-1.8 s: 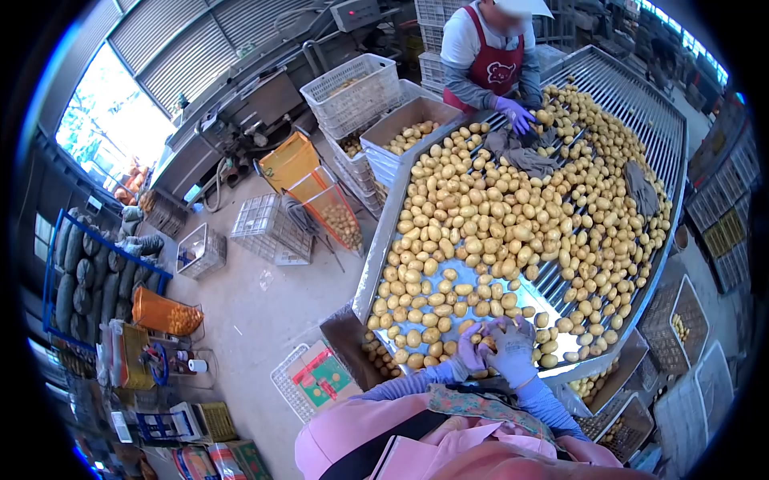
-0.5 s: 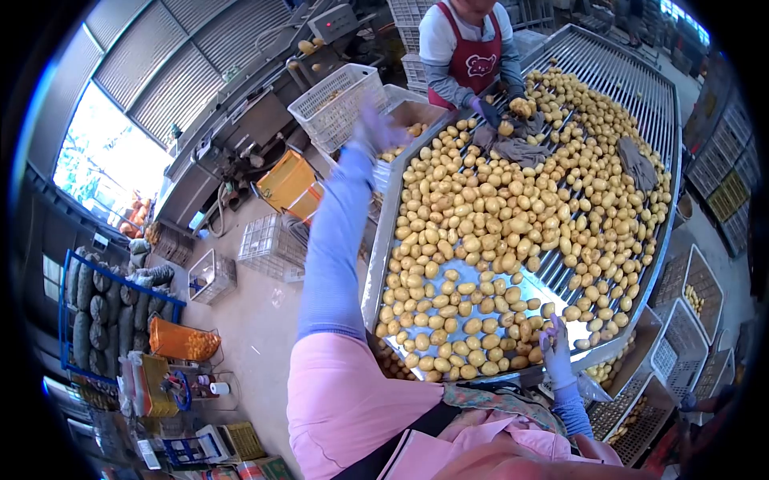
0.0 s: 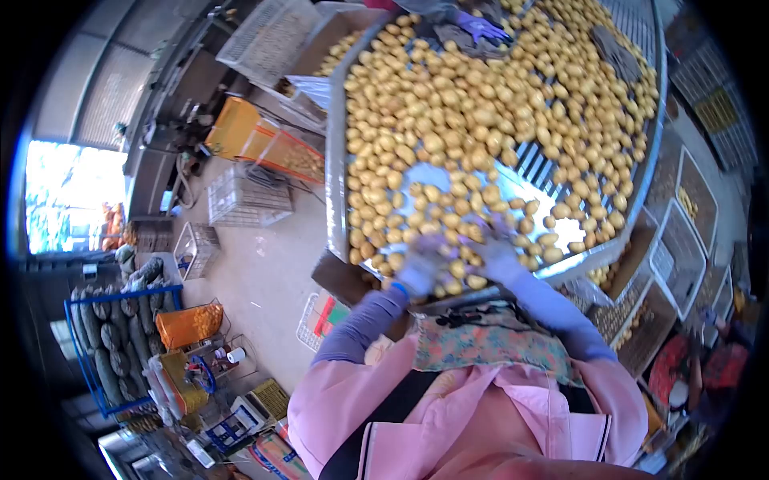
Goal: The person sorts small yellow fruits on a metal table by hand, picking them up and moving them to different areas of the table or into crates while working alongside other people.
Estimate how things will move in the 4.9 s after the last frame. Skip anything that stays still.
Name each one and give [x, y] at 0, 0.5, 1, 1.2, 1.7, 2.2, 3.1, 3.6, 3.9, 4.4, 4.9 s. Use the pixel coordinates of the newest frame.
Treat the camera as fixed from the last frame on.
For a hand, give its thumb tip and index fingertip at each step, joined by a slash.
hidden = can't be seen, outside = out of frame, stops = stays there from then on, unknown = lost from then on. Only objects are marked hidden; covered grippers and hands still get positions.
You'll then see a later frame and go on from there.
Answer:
left hand: [467, 290]/[469, 258] [460, 266]/[457, 241] [468, 282]/[462, 249] [461, 263]/[456, 238] [435, 233]/[426, 208] [497, 279]/[500, 247] [467, 190]/[465, 181] [442, 296]/[456, 278] [477, 242]/[458, 216] [432, 241]/[416, 218] [482, 173]/[454, 154]
right hand: [481, 272]/[479, 242] [581, 223]/[595, 202] [544, 247]/[556, 222] [501, 276]/[503, 247] [533, 214]/[535, 207] [561, 236]/[560, 230] [547, 264]/[537, 263] [569, 349]/[566, 341] [572, 272]/[578, 251] [470, 280]/[463, 257] [526, 219]/[522, 203]

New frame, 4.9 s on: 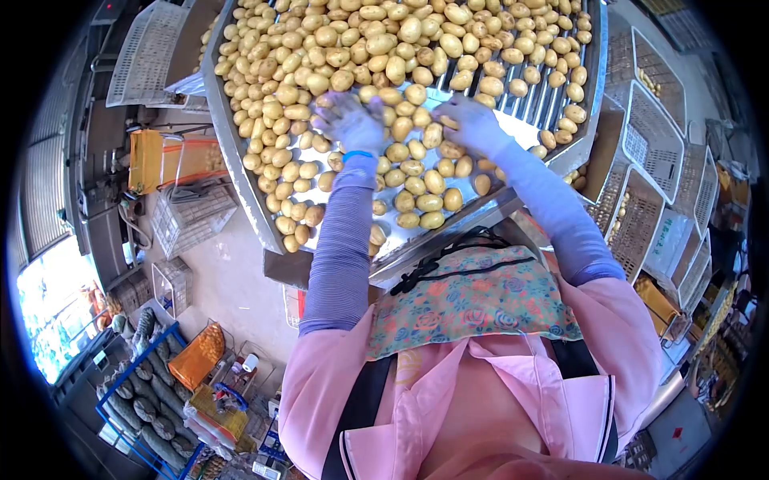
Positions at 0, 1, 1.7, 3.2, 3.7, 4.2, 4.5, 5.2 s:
small yellow potatoes: hidden hidden hidden [530, 145] [557, 201] [652, 185] hidden hidden
left hand: [376, 95]/[336, 88] [335, 185]/[316, 162] [407, 214]/[401, 181] [401, 166]/[403, 145] [472, 165]/[478, 147] [436, 229]/[442, 199] [378, 175]/[356, 155] [368, 108]/[338, 97]
right hand: [448, 130]/[437, 113] [469, 121]/[464, 104] [452, 113]/[440, 80] [530, 131]/[523, 127] [574, 180]/[551, 184] [655, 191]/[642, 161] [541, 121]/[550, 92] [467, 80]/[467, 58]

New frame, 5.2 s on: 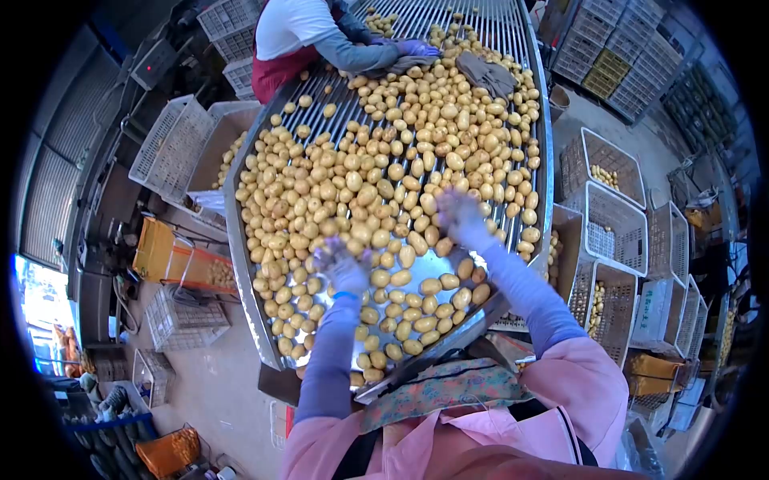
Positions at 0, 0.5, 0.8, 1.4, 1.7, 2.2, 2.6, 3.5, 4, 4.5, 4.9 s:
handful of small yellow potatoes: hidden hidden hidden hidden [474, 272] [505, 332] [514, 345] hidden hidden hidden hidden
left hand: [361, 252]/[336, 242] [373, 352]/[366, 328] [333, 323]/[312, 307] [400, 253]/[397, 237] [384, 246]/[382, 233] [508, 344]/[515, 313] [490, 360]/[498, 331] [429, 336]/[428, 310] [384, 298]/[351, 283] [365, 328]/[345, 306] [356, 285]/[323, 275]
right hand: [438, 227]/[437, 207] [437, 298]/[428, 275] [384, 339]/[373, 317] [409, 244]/[412, 234] [472, 254]/[460, 255] [516, 317]/[500, 310] [525, 333]/[512, 325] [506, 372]/[510, 366] [521, 300]/[527, 283] [409, 340]/[394, 322] [465, 234]/[476, 210]

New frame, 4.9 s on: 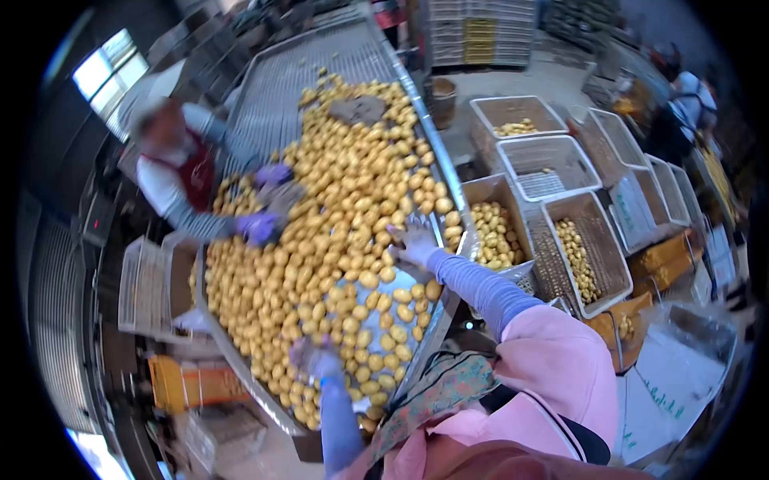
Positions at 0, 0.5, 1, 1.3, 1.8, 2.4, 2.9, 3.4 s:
small yellow potato: hidden hidden hidden [392, 302] [432, 331] hidden hidden hidden
left hand: [328, 336]/[298, 340] [350, 389]/[329, 374] [334, 356]/[309, 341] [384, 344]/[360, 327] [393, 325]/[386, 311] [396, 344]/[386, 330] [374, 351]/[359, 331] [422, 337]/[404, 318]
right hand: [390, 250]/[391, 227] [390, 350]/[365, 336] [383, 310]/[380, 308] [391, 307]/[388, 303] [423, 304]/[423, 313] [531, 334]/[524, 331] [432, 328]/[421, 324] [421, 310]/[415, 308]

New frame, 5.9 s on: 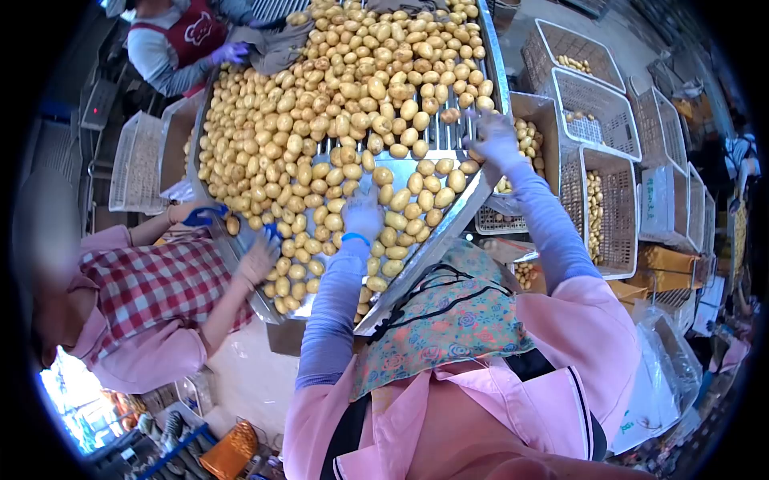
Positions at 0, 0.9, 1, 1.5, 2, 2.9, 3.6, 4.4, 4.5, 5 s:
left hand: [379, 202]/[373, 186] [443, 220]/[427, 191] [446, 232]/[434, 199] [351, 223]/[326, 208] [355, 254]/[329, 235] [367, 268]/[348, 242] [378, 272]/[360, 249] [329, 226]/[300, 219] [370, 213]/[335, 201] [342, 254]/[314, 241]
right hand: [487, 125]/[484, 105] [432, 210]/[418, 195] [468, 182]/[451, 184] [443, 189]/[443, 162] [425, 178]/[427, 142] [394, 252]/[377, 244] [392, 221]/[372, 190] [410, 175]/[409, 143] [380, 174]/[374, 145] [375, 262]/[350, 239]

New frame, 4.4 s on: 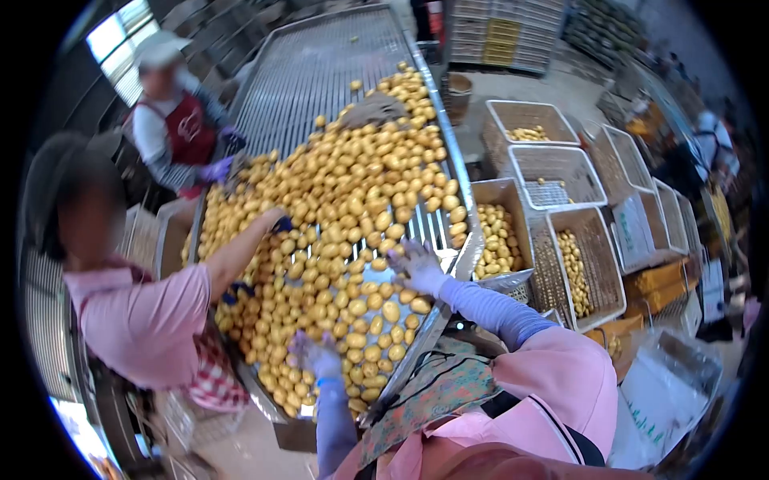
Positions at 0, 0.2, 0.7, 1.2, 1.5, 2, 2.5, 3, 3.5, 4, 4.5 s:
left hand: [328, 333]/[300, 328] [362, 318]/[331, 311] [342, 357]/[315, 347] [343, 318]/[311, 317] [377, 362]/[355, 342] [359, 355]/[334, 342] [358, 323]/[332, 308] [360, 333]/[338, 314] stops
right hand: [393, 280]/[388, 252] [366, 283]/[358, 258] [373, 361]/[348, 342] [380, 269]/[370, 248] [377, 305]/[361, 287] [377, 365]/[366, 359] [351, 272]/[350, 246] [382, 315]/[368, 295] [404, 317]/[392, 303] stops

